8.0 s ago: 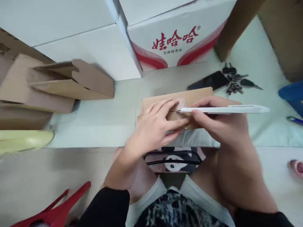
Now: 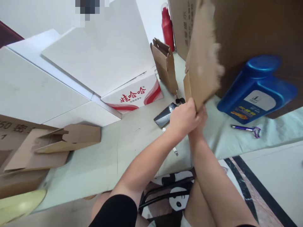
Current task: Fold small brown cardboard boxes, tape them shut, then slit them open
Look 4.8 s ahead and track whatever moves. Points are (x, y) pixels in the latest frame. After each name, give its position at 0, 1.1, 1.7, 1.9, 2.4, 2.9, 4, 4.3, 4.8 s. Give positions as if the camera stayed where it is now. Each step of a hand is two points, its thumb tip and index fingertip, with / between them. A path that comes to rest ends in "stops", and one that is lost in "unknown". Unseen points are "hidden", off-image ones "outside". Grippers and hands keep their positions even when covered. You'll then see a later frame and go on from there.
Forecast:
small brown cardboard box: (201, 60) (169, 64) (176, 62) (176, 63) (127, 118) stops
small brown cardboard box: (73, 138) (73, 138) (73, 138) (73, 138) (73, 138) (73, 138) (106, 155) (113, 150) (117, 149)
left hand: (202, 108)/(196, 107) (180, 81)/(183, 87) (183, 81)/(185, 86) (184, 82)/(185, 86) (141, 131)/(136, 137) (83, 150)/(80, 150) (125, 173)/(125, 171) (135, 161)/(135, 162) (112, 177)/(114, 173)

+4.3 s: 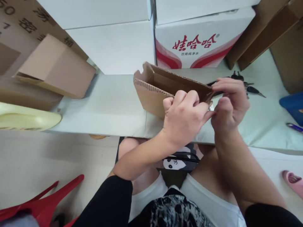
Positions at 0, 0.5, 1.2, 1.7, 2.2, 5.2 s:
small brown cardboard box: (168, 91) (172, 93) (168, 96) (171, 96) (171, 101) (182, 104)
left hand: (214, 108)/(200, 112) (188, 114)/(186, 112) (126, 77)/(131, 85) (136, 80)/(142, 83) (152, 86)/(142, 78) (140, 84)/(142, 90)
right hand: (220, 97)/(207, 94) (205, 93)/(199, 92) (183, 106)/(186, 95) (182, 110)/(185, 97) (184, 115)/(197, 81) (200, 97)/(204, 84)

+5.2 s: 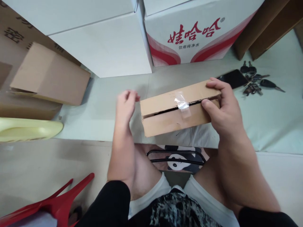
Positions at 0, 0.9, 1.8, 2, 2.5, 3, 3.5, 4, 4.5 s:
white utility knife: hidden (220, 118) (269, 101) (242, 98) (216, 96) (216, 96) (217, 97) (220, 96) (222, 96)
left hand: (132, 91)/(135, 96) (177, 125)/(183, 107) (179, 128)/(186, 111) stops
right hand: (201, 102)/(205, 86) (224, 92)/(223, 87) outside/(283, 85) (240, 97)/(235, 92) (199, 92)/(201, 103) (191, 95)/(198, 104) (189, 98)/(195, 105) (193, 99)/(199, 105) (194, 100)/(201, 105)

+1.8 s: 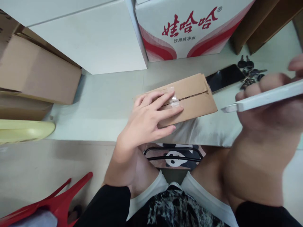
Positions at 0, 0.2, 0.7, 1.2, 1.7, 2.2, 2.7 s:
white utility knife: (267, 98) (239, 94) (210, 93) (210, 92) (211, 93) (215, 92) (217, 92)
right hand: outside/(282, 80) (237, 93)/(232, 88) (194, 88)/(196, 100) (185, 92)/(192, 102) (184, 95)/(190, 102) (188, 96)/(194, 102) (189, 97)/(196, 103)

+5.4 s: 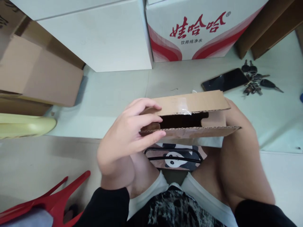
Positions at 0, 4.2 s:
small brown cardboard box: (186, 117) (196, 98)
left hand: (164, 131)/(162, 126) (158, 126)/(143, 97)

